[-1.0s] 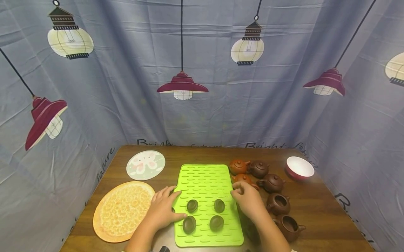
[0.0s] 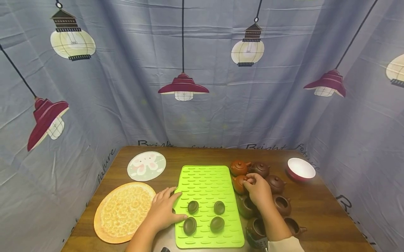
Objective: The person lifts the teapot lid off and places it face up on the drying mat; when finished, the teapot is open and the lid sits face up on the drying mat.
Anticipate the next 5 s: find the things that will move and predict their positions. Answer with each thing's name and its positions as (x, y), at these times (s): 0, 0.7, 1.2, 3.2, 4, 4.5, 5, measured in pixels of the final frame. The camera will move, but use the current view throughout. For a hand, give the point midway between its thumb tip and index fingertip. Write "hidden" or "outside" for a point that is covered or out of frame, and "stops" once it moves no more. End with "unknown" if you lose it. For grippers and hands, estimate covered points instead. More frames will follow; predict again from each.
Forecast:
orange clay teapot lid: (244, 181) (245, 180) (245, 180) (249, 174) (234, 176) (216, 178) (201, 181)
right hand: (249, 180) (249, 180) (249, 179) (254, 176) (237, 176) (220, 179) (205, 183)

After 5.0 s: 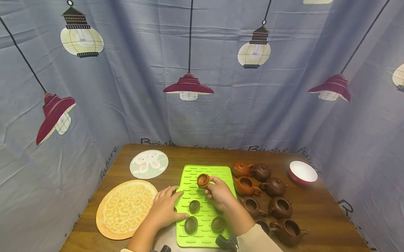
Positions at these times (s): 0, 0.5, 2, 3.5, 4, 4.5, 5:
orange clay teapot lid: (203, 181) (196, 185) (196, 190) stops
right hand: (207, 183) (201, 187) (203, 195) (233, 182) (256, 178) (278, 179) (286, 183)

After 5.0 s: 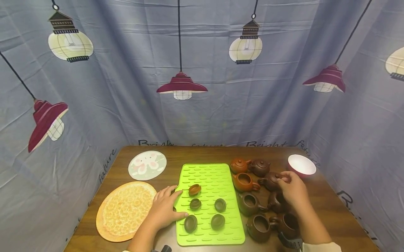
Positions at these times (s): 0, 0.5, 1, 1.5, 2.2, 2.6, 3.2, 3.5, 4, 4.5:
dark brown teapot lid: (276, 177) (275, 177) (275, 177) (275, 177) (276, 176) (275, 174) (270, 173) (265, 173) (253, 173) (240, 175)
right hand: (284, 177) (282, 176) (281, 176) (282, 176) (286, 175) (287, 176) (276, 175) (269, 175) (257, 175) (244, 176)

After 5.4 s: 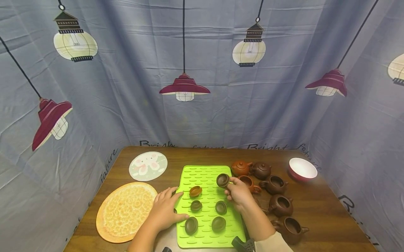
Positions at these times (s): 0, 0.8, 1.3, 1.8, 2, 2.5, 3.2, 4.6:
dark brown teapot lid: (223, 180) (216, 188) stops
right hand: (228, 182) (223, 188) (223, 189) (227, 190) (229, 187) (231, 178) (248, 163) (248, 162)

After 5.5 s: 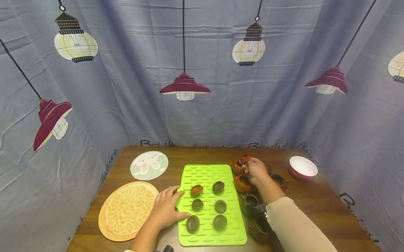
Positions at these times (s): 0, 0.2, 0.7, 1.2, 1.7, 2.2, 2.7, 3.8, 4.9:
small orange clay teapot lid: (245, 159) (245, 159) (239, 157) (230, 158) (217, 160) (202, 165) (198, 172) (196, 176) (196, 176)
right hand: (251, 159) (250, 158) (242, 158) (234, 159) (221, 160) (207, 166) (203, 173) (203, 176) (238, 160)

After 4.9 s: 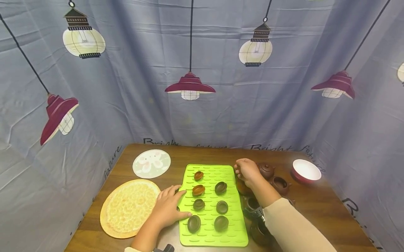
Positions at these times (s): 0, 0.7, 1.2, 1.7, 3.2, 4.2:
small brown teapot lid: (266, 167) (266, 167) (266, 168) (266, 167) (267, 162) (251, 161)
right hand: (241, 161) (271, 163) (272, 167) (271, 168) (270, 164) (255, 163)

